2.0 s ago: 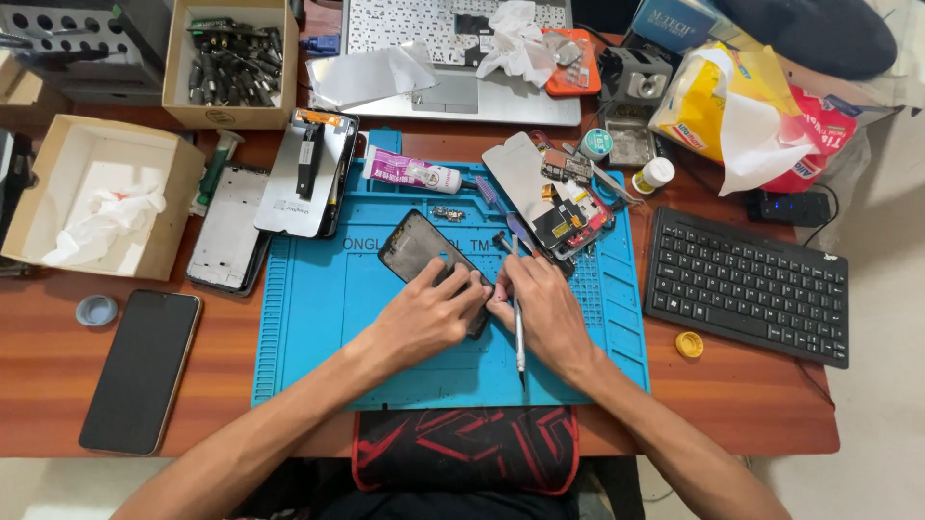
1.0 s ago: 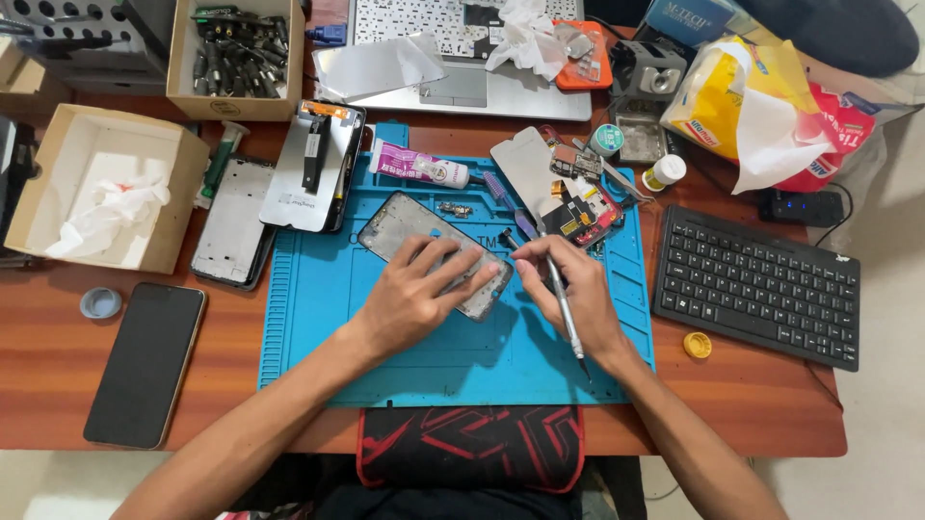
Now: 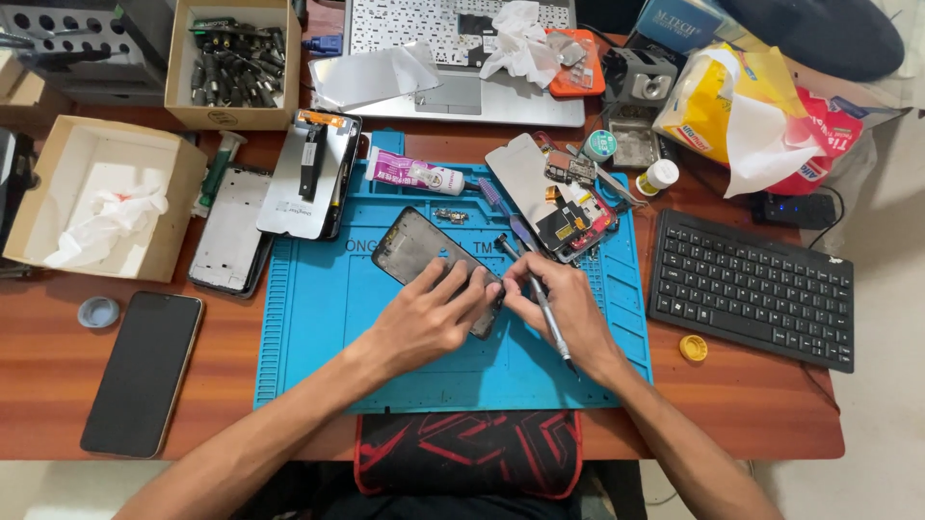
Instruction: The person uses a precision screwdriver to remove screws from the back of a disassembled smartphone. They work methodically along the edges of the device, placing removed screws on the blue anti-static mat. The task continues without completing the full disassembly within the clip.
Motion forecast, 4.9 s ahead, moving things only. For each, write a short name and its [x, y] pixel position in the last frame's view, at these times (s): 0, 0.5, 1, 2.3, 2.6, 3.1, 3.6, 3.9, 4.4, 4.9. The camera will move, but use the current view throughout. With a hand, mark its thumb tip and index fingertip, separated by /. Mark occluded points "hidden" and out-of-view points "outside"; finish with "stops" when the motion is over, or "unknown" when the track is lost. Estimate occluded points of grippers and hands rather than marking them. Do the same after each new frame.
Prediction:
disassembled smartphone frame with black edges: [437, 270] [440, 280] [421, 261] stops
silver precision screwdriver: [546, 311] [550, 323] [573, 312] [548, 336] [529, 332] [531, 334] [534, 324] [542, 328] [542, 327] [549, 333]
left hand: [488, 298]/[485, 288] [488, 306]/[495, 294] [469, 274]/[471, 268] [449, 272]/[459, 281] [440, 268]/[460, 275] [438, 266]/[462, 277] [441, 268]/[459, 280] [437, 271]/[455, 281] [430, 274]/[457, 278] [430, 275]/[453, 280]
right hand: [505, 286]/[507, 291] [505, 299]/[510, 293] [537, 263]/[517, 268] [496, 298]/[502, 299] [494, 304]/[498, 302] [497, 304]/[501, 303] [492, 291]/[499, 289] [496, 297]/[500, 292] [498, 294]/[496, 290] [502, 297]/[506, 294]

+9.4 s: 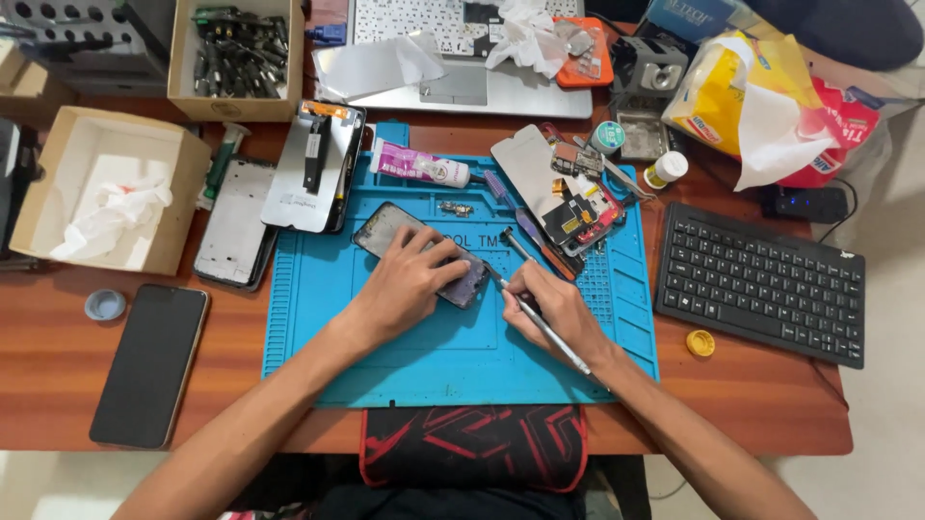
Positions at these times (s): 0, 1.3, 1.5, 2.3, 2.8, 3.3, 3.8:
left hand: [434, 268]/[463, 272] [439, 265]/[466, 273] [438, 266]/[465, 273] [461, 262]/[461, 274] [458, 263]/[458, 276] [456, 264]/[462, 279] [448, 269]/[469, 267]

